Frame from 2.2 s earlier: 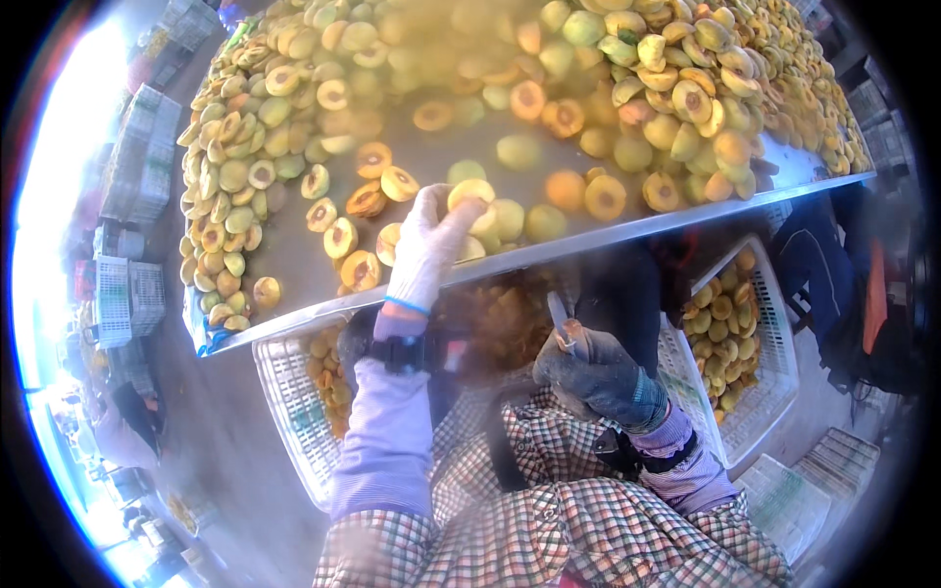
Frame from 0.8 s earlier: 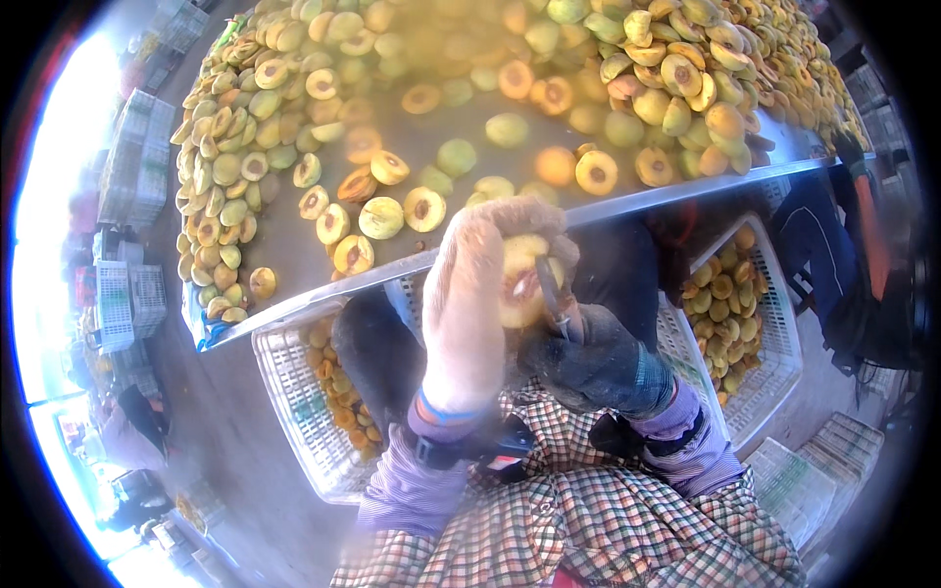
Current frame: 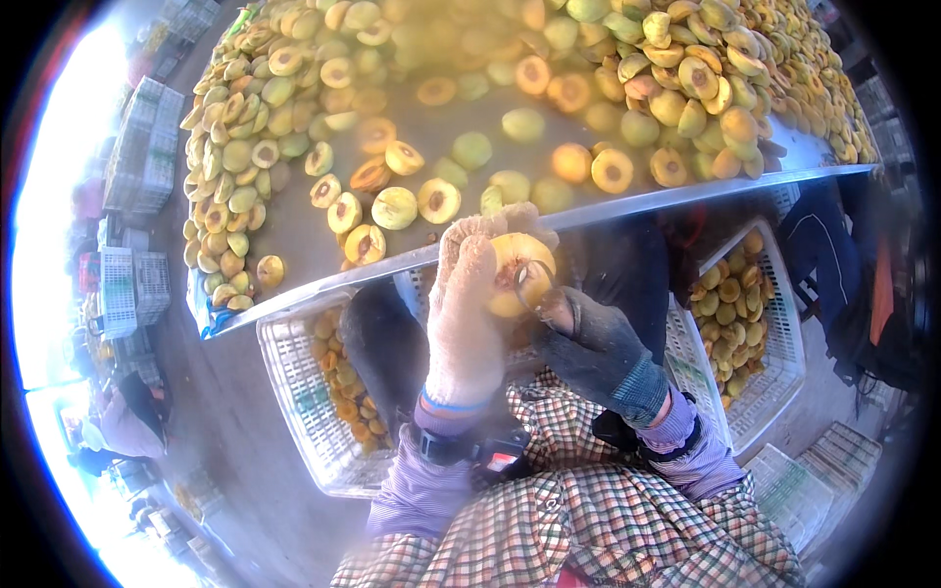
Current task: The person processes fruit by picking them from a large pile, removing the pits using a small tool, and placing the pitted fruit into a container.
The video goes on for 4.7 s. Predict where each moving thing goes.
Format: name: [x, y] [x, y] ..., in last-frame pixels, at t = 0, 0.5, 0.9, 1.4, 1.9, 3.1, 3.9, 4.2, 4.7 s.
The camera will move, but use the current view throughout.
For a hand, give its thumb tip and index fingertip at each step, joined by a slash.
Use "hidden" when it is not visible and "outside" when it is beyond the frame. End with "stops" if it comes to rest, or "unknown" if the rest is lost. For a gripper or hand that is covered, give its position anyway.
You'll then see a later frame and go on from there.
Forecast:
metal loop pitting tool: [541, 294] [567, 305] [583, 316] [595, 345] [569, 336] [557, 261] [601, 251] [582, 273] [551, 280]
yellow peach half: [518, 273] [555, 266] [589, 271] [613, 293] [553, 265] hidden hidden hidden hidden
yellow-green peach half: [472, 148] [472, 148] [472, 148] [472, 148] [472, 148] [516, 211] [545, 245] [525, 258] [539, 253]
left hand: [476, 246]/[504, 216] [548, 246]/[559, 220] [589, 241]/[599, 247] [605, 267]/[626, 248] [508, 205]/[569, 220] [492, 161]/[524, 168] [549, 220]/[543, 199] [518, 229]/[534, 210] [502, 225]/[525, 200]
right hand: [533, 345]/[529, 312] [530, 366]/[511, 345] [554, 356]/[531, 355] [590, 372]/[547, 372] [581, 368]/[581, 399] [542, 312]/[542, 297] [562, 303]/[563, 279] [558, 321]/[563, 298] [533, 326]/[527, 305]

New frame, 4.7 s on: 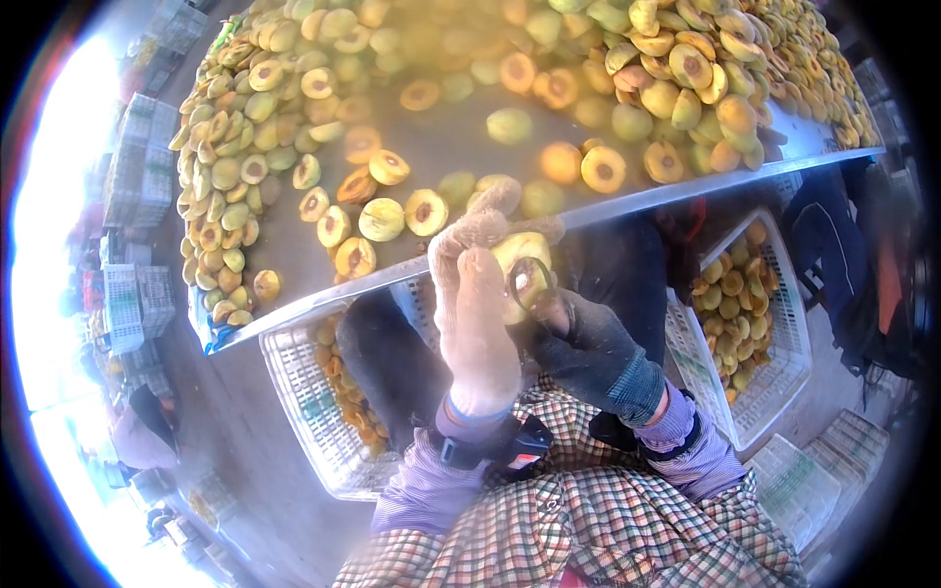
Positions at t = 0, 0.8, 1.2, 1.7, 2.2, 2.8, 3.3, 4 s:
metal loop pitting tool: [538, 293] [584, 342] [540, 324] [588, 284] [567, 271] [621, 254] [561, 290] hidden
yellow-green peach half: [520, 270] [564, 271] [309, 330] hidden hidden hidden hidden hidden
yellow-green peach half: [509, 125] [509, 125] [509, 125] [529, 137] [556, 245] [543, 271] [534, 272] hidden
left hand: [477, 247]/[503, 216] [510, 193]/[585, 224] [386, 243]/[374, 226] [533, 147]/[527, 121] [520, 193]/[563, 197] [542, 263]/[549, 236] [493, 247]/[519, 212] [602, 302]/[607, 251]
right hand: [520, 341]/[515, 318] [589, 368]/[564, 390] [551, 355]/[537, 364] [580, 328]/[575, 321] [556, 316]/[554, 302] [581, 309]/[580, 293] [547, 346]/[547, 327] [558, 373]/[544, 332]

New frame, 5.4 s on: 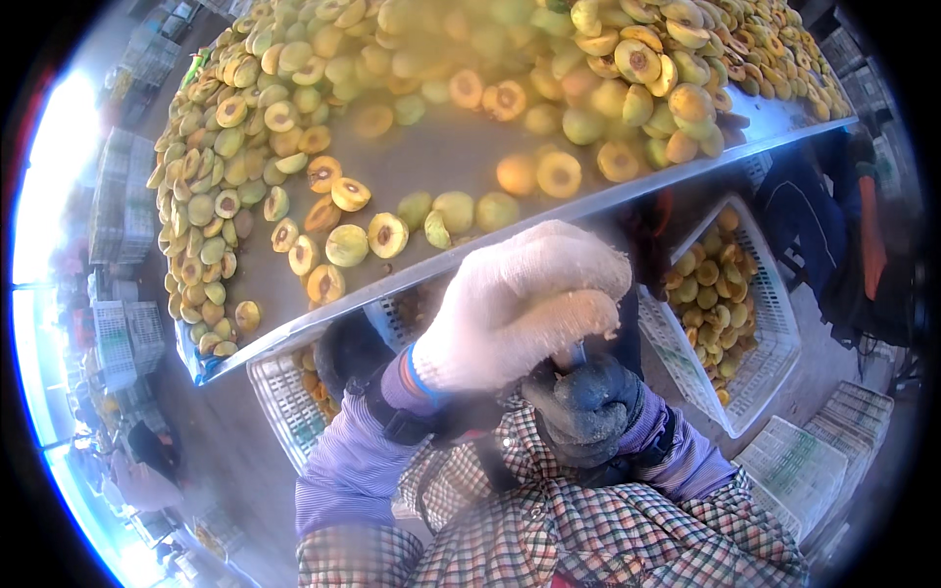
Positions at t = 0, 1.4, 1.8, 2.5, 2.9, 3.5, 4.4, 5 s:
metal loop pitting tool: [568, 353] [501, 337] [499, 310] [497, 290] [508, 315] [532, 335] [499, 377] [490, 332]
yellow peach half: [453, 212] [453, 212] [457, 210] [468, 270] [491, 277] [523, 288] hidden hidden
pale yellow peach half: [347, 245] [347, 245] [347, 245] [347, 245] [347, 245] [347, 245] [347, 245] [400, 222]
left hand: [590, 307]/[611, 288] [315, 332]/[309, 319] [466, 220]/[459, 186] [413, 236]/[475, 221] [471, 243]/[500, 235] [526, 257]/[536, 255] [320, 318]/[307, 304] [410, 225]/[393, 194]
right hand: [563, 367]/[545, 403] [530, 406]/[497, 381] [508, 393]/[488, 364] [488, 335]/[485, 299] [483, 357]/[472, 344] [519, 399]/[477, 375] [510, 379]/[525, 404] [496, 364]/[490, 362]

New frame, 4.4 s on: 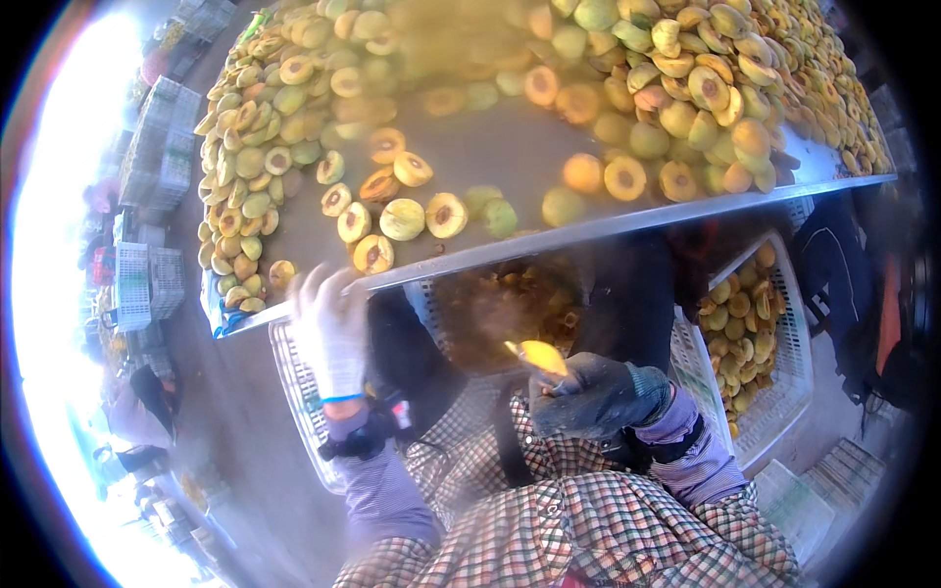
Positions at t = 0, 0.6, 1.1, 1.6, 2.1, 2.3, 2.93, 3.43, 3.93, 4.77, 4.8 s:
metal loop pitting tool: [547, 370] [540, 326] [534, 328] [537, 339] hidden hidden hidden hidden [563, 395] [557, 323] [548, 322]
pale yellow peach half: [403, 219] [466, 203] [487, 288] [520, 330] hidden hidden hidden hidden [568, 365] [298, 339] [298, 353]
left hand: [365, 287]/[354, 271] [479, 207]/[462, 175] [458, 265]/[485, 232] [490, 312]/[506, 268] [609, 326]/[616, 275] [641, 325]/[645, 286] [604, 260]/[602, 240] [569, 280]/[586, 258] [556, 342]/[590, 321] [372, 278]/[357, 264] [386, 268]/[371, 254]
right hand: [558, 374]/[568, 401] [541, 359]/[535, 356] [527, 377]/[522, 348] [513, 386]/[504, 367] [562, 403]/[550, 373] [575, 373]/[566, 343] [577, 330]/[582, 335] [582, 374]/[589, 412] [558, 421]/[562, 460] [543, 377]/[539, 390] [538, 376]/[533, 384]

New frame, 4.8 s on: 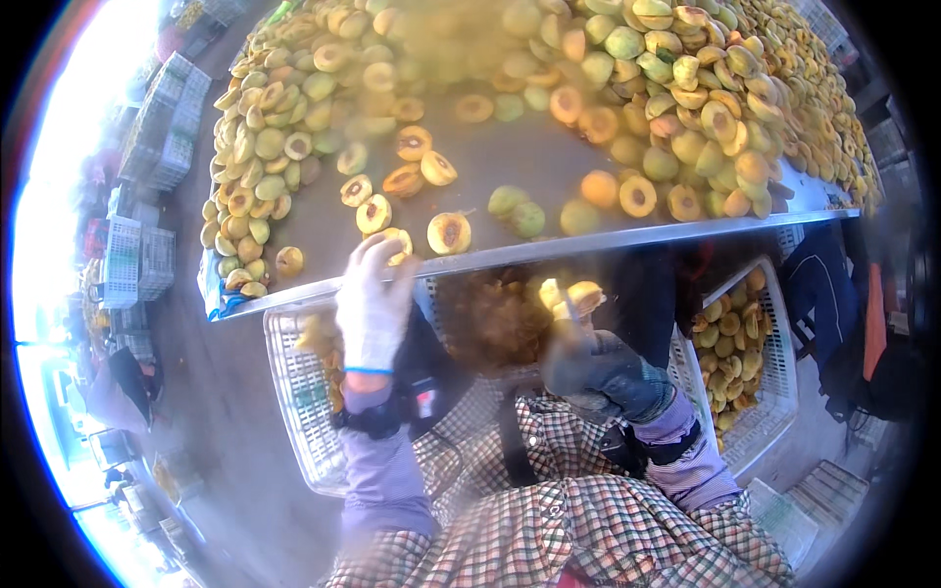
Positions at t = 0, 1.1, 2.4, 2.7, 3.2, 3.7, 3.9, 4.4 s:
metal loop pitting tool: [575, 318] [564, 306] [581, 336] [595, 330] [615, 321] [663, 271] stops
green peach half: [509, 204] [504, 202] [579, 288] [504, 279] [411, 269] hidden hidden hidden
orange peach half with pit: [413, 143] [413, 143] [413, 143] [413, 143] [413, 143] [413, 143] [426, 145] [471, 159]
left hand: [411, 260]/[397, 245] [522, 212]/[513, 187] [567, 244]/[600, 264] [628, 298]/[628, 281] [397, 237]/[418, 238] [363, 171]/[342, 163] [415, 155]/[392, 141] [466, 115]/[452, 98]
right hand: [564, 367]/[557, 376] [560, 342]/[566, 333] [566, 344]/[546, 344] [596, 393]/[567, 397] [615, 345]/[597, 366] [646, 291]/[646, 306] [648, 293]/[648, 306] [644, 300]/[643, 312]

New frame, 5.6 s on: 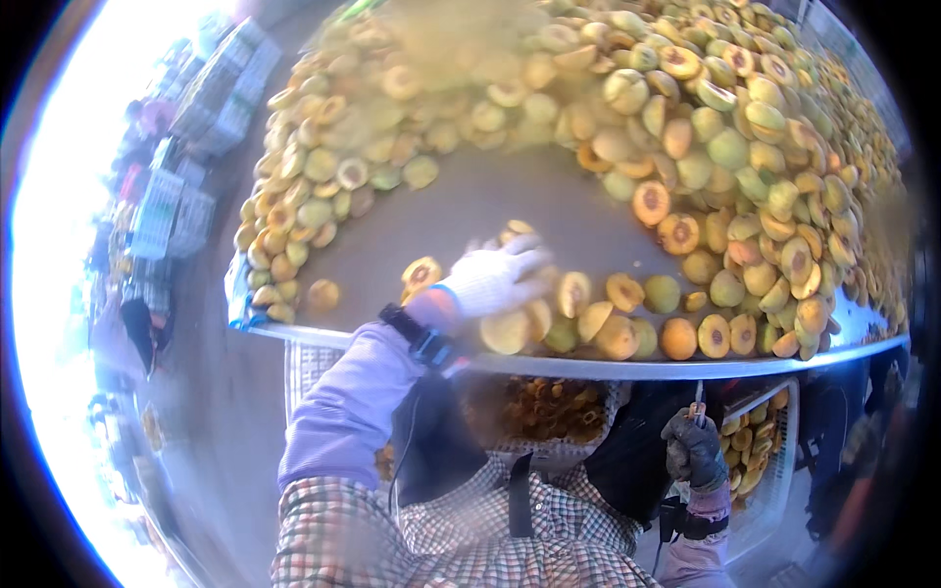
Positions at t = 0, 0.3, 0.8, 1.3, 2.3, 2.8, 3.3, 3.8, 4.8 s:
metal loop pitting tool: [698, 404] [699, 400] [696, 395] [690, 398] [621, 452] [611, 478] [625, 506] [640, 534] [646, 496]
orange-yellow peach half: hidden hidden hidden hidden [604, 416] [624, 492] [656, 515] [689, 537] [521, 432]
dull yellow peach half: [324, 295] [324, 295] [359, 273] [496, 225] stops
left hand: [537, 288]/[544, 260] [460, 295]/[445, 256] [376, 270]/[367, 255] [492, 232]/[486, 216] [607, 396]/[629, 367] [609, 471]/[644, 445] [674, 500]/[687, 485] [710, 519]/[708, 502] [506, 388]/[542, 385]
right hand: [673, 425]/[669, 432] [678, 418]/[676, 430] [676, 411]/[671, 424] [669, 416]/[665, 429] [600, 483]/[599, 453] [590, 511]/[578, 496] [578, 547]/[569, 533] [634, 553]/[608, 569] [632, 531]/[623, 552]

